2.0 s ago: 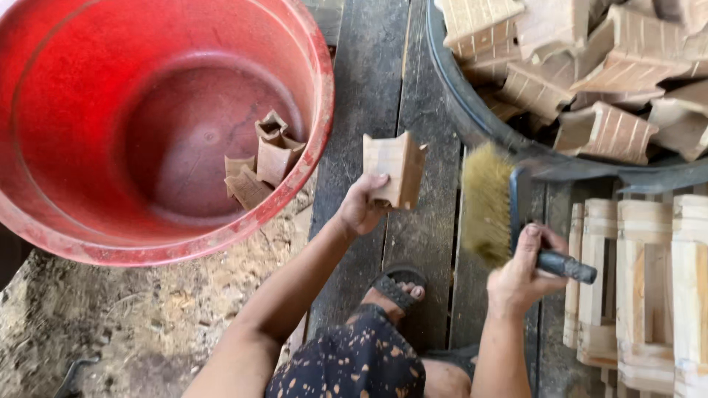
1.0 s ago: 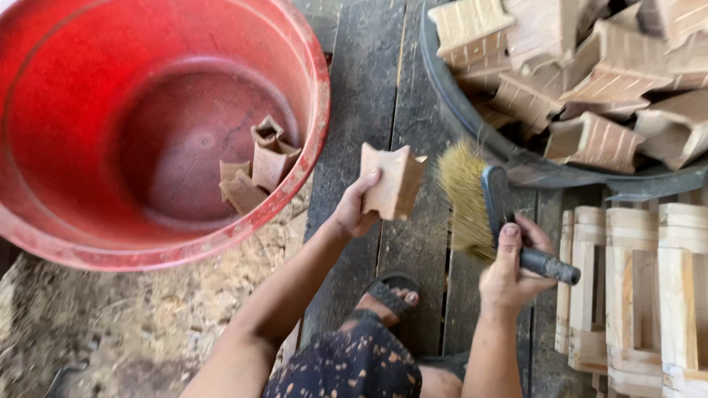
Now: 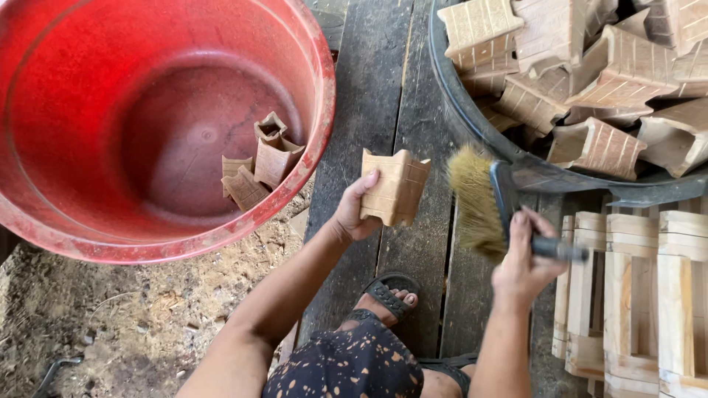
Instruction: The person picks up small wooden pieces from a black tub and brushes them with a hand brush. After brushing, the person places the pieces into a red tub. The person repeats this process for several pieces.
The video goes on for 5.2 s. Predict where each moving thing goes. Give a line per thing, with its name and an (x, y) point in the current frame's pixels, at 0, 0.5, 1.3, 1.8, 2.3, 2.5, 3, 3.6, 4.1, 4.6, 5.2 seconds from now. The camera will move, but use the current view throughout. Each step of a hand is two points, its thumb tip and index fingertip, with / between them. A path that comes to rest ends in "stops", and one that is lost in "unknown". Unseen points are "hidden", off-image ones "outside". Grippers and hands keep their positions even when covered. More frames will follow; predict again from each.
hand brush with yellow bristles: (500, 208) (490, 225) (548, 184) (512, 199) (592, 206) (601, 209) (489, 208) (489, 251) (476, 249) (493, 253) (496, 249)
small carved hollow wooden piece: (394, 187) (385, 165) (421, 185) (417, 180) (412, 178) (414, 174) (391, 177) (223, 140) (259, 169) stops
small carved hollow wooden piece: (550, 34) (550, 34) (550, 34) (550, 34) (550, 34) (550, 34) (550, 34) (550, 34) (550, 34) (564, 39) (453, 146)
left hand: (381, 171)/(400, 166) (371, 153)/(392, 159) (417, 217)/(403, 161) (423, 211)/(401, 153) (409, 208)/(392, 157) (410, 214)/(389, 152) (377, 169)/(399, 173) (268, 127)/(221, 136) (430, 18)/outside (587, 37)/outside (438, 137)/(438, 128)
right hand: (501, 210)/(507, 207) (489, 234)/(493, 233) (569, 192)/(575, 190) (545, 211)/(564, 217) (604, 214)/(652, 276) (631, 246)/(627, 245) (505, 212)/(508, 215) (508, 247)/(507, 251) (496, 248)/(492, 254) (514, 254)/(508, 254) (515, 252)/(515, 248)

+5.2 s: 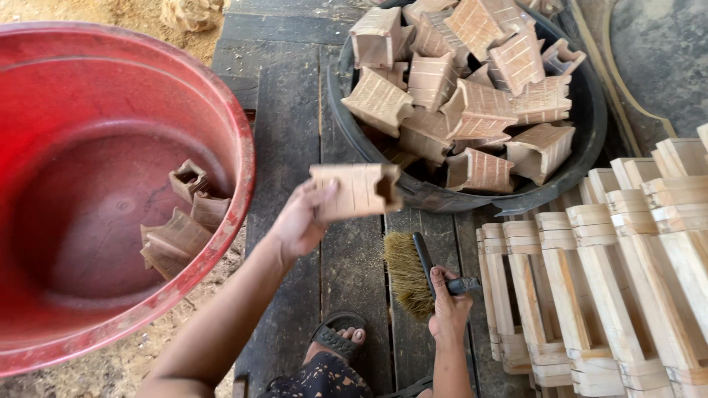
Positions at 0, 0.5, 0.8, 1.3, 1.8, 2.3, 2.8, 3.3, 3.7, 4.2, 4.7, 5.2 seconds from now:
hand brush with yellow bristles: (420, 273) (389, 261) (385, 253) (384, 245) (393, 228) (409, 258) (398, 228) (407, 239) (360, 243) (422, 245) (400, 256) (416, 232)
small carved hollow wooden piece: (356, 190) (326, 222) (334, 208) (329, 202) (323, 205) (327, 203) (333, 209) (328, 215) (342, 211) (331, 204) (361, 228) (332, 220)
left hand: (339, 186)/(343, 176) (311, 211)/(314, 206) (319, 212)/(325, 200) (308, 201)/(321, 185) (302, 195)/(308, 188) (311, 203)/(315, 194) (325, 199)/(331, 204) (315, 211)/(316, 216) (316, 208)/(321, 211) (320, 204)/(317, 202) (342, 233)/(344, 218) (318, 213)/(337, 214)
right hand: (436, 273)/(436, 270) (393, 264)/(400, 260) (393, 254)/(399, 252) (394, 249)/(401, 247) (394, 240)/(401, 238) (414, 261)/(422, 261) (406, 249)/(414, 243) (407, 247)/(416, 244) (390, 258)/(397, 254) (430, 252)/(436, 252) (412, 251)/(412, 246) (418, 248)/(426, 240)

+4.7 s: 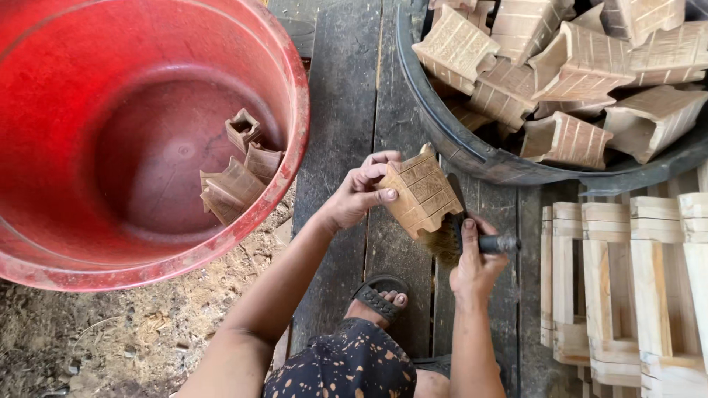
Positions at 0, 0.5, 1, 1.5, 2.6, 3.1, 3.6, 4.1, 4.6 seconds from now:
hand brush with yellow bristles: (457, 227) (484, 203) (478, 197) (490, 200) (490, 193) (462, 212) (509, 192) (481, 188) (447, 222)
small carved hollow wooden piece: (420, 193) (386, 182) (379, 180) (377, 176) (386, 169) (403, 174) (394, 170) (382, 165) (400, 175)
left hand: (399, 196)/(401, 181) (373, 173)/(391, 176) (359, 166)/(378, 167) (363, 176)/(377, 166) (363, 173)/(383, 163) (373, 170)/(398, 164) (373, 162)/(395, 165) (362, 162)/(384, 153) (379, 164)/(386, 155)
right hand: (472, 223)/(472, 218) (485, 221)/(495, 213) (479, 206)/(484, 203) (498, 201)/(504, 202) (511, 214)/(516, 212) (484, 221)/(486, 216) (511, 216)/(516, 211) (494, 206)/(498, 198) (460, 234)/(469, 223)

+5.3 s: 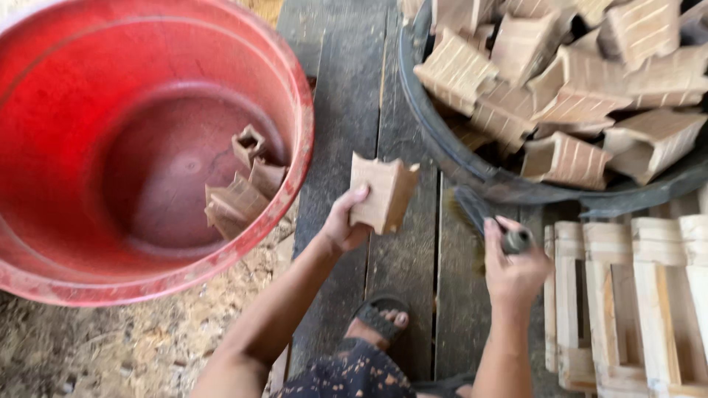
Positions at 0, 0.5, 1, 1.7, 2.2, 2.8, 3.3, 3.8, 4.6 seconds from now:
hand brush with yellow bristles: (479, 221) (476, 235) (500, 213) (483, 223) (451, 228) (439, 213) (472, 214) (411, 220) (477, 182)
small carved hollow wooden piece: (382, 193) (384, 187) (401, 186) (380, 181) (396, 190) (378, 175) (372, 186) (379, 185) (399, 194)
left hand: (368, 184)/(386, 177) (363, 179)/(388, 170) (396, 204)/(388, 164) (362, 188)/(379, 180) (374, 185)/(390, 180) (366, 188)/(377, 174) (353, 177)/(378, 177) (367, 176)/(386, 183) (400, 218)/(380, 170)
right hand: (491, 223)/(497, 221) (492, 241)/(495, 235) (503, 237)/(513, 231) (489, 231)/(496, 231) (458, 240)/(465, 232) (462, 227)/(466, 220) (480, 216)/(486, 215) (428, 242)/(440, 236) (502, 190)/(505, 189)

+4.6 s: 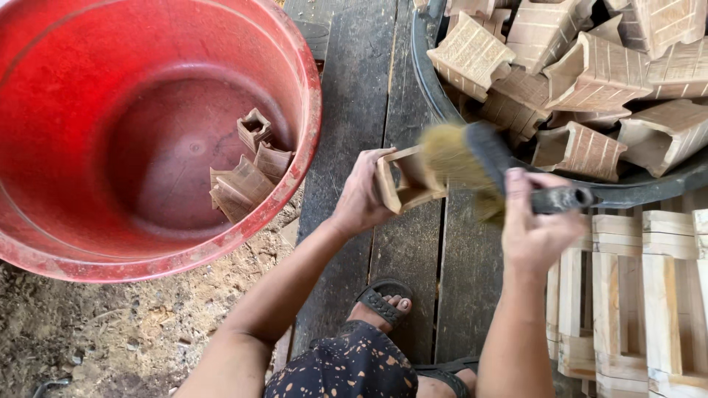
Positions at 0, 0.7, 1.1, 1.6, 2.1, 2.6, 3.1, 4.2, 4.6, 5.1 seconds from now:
hand brush with yellow bristles: (492, 168) (457, 221) (471, 222) (581, 210) (471, 219) (498, 221) (462, 236) (472, 228) (510, 219) (488, 239)
small carved hollow wooden piece: (410, 179) (414, 218) (407, 204) (405, 186) (408, 196) (399, 182) (414, 198) (406, 188) (404, 190) (399, 193)
left hand: (410, 204)/(391, 154) (399, 243)/(421, 188) (391, 231)/(410, 170) (400, 221)/(412, 167) (394, 189)/(403, 190) (385, 170)/(396, 175) (399, 179)/(400, 168) (382, 171)/(397, 177) (399, 190)/(399, 169) (385, 180)/(402, 185)
right hand: (518, 177)/(521, 176) (462, 222)/(471, 218) (524, 223)/(530, 223) (573, 217)/(583, 225) (490, 230)/(498, 231) (520, 237)/(524, 234) (479, 237)/(483, 237) (494, 238)/(495, 238) (518, 238)/(523, 236) (501, 237)/(506, 240)

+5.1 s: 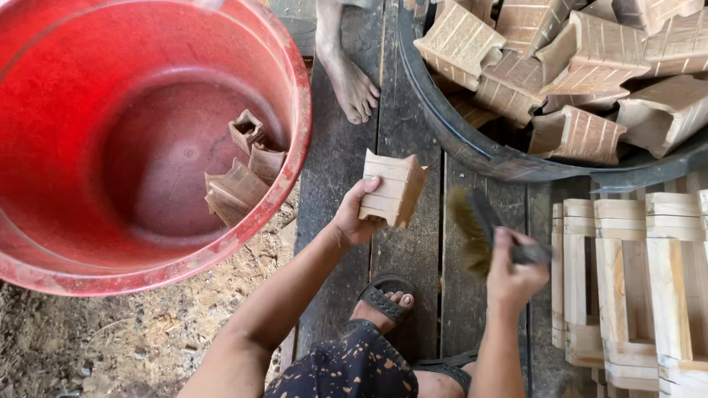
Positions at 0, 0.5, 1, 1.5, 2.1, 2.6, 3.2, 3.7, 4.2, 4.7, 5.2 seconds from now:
hand brush with yellow bristles: (485, 230) (497, 225) (499, 218) (486, 216) (463, 218) (488, 242) (466, 241) (487, 246) (459, 201) (483, 217) (478, 236)
small carved hollow wooden piece: (393, 188) (401, 180) (415, 192) (406, 184) (391, 170) (277, 112) (283, 123) stops
small carved hollow wooden piece: (458, 45) (458, 45) (458, 45) (458, 45) (458, 45) (458, 45) (458, 45) (491, 98) (407, 167) (412, 173) (421, 178)
left hand: (377, 176)/(396, 180) (384, 166)/(407, 172) (413, 182)/(417, 172) (393, 172)/(411, 176) (379, 161)/(402, 170) (282, 112)/(260, 114) (408, 29)/outside (475, 101)/(474, 99) (403, 173)/(407, 171) (406, 177)/(412, 173) (410, 174)/(410, 168)
right hand: (498, 228)/(504, 231) (515, 232)/(515, 232) (519, 233)/(525, 229) (504, 224)/(508, 225) (479, 234)/(487, 233) (509, 242)/(509, 245) (483, 245)/(484, 245) (501, 251)/(507, 252) (479, 221)/(489, 216) (492, 220)/(498, 220) (488, 226)/(493, 230)

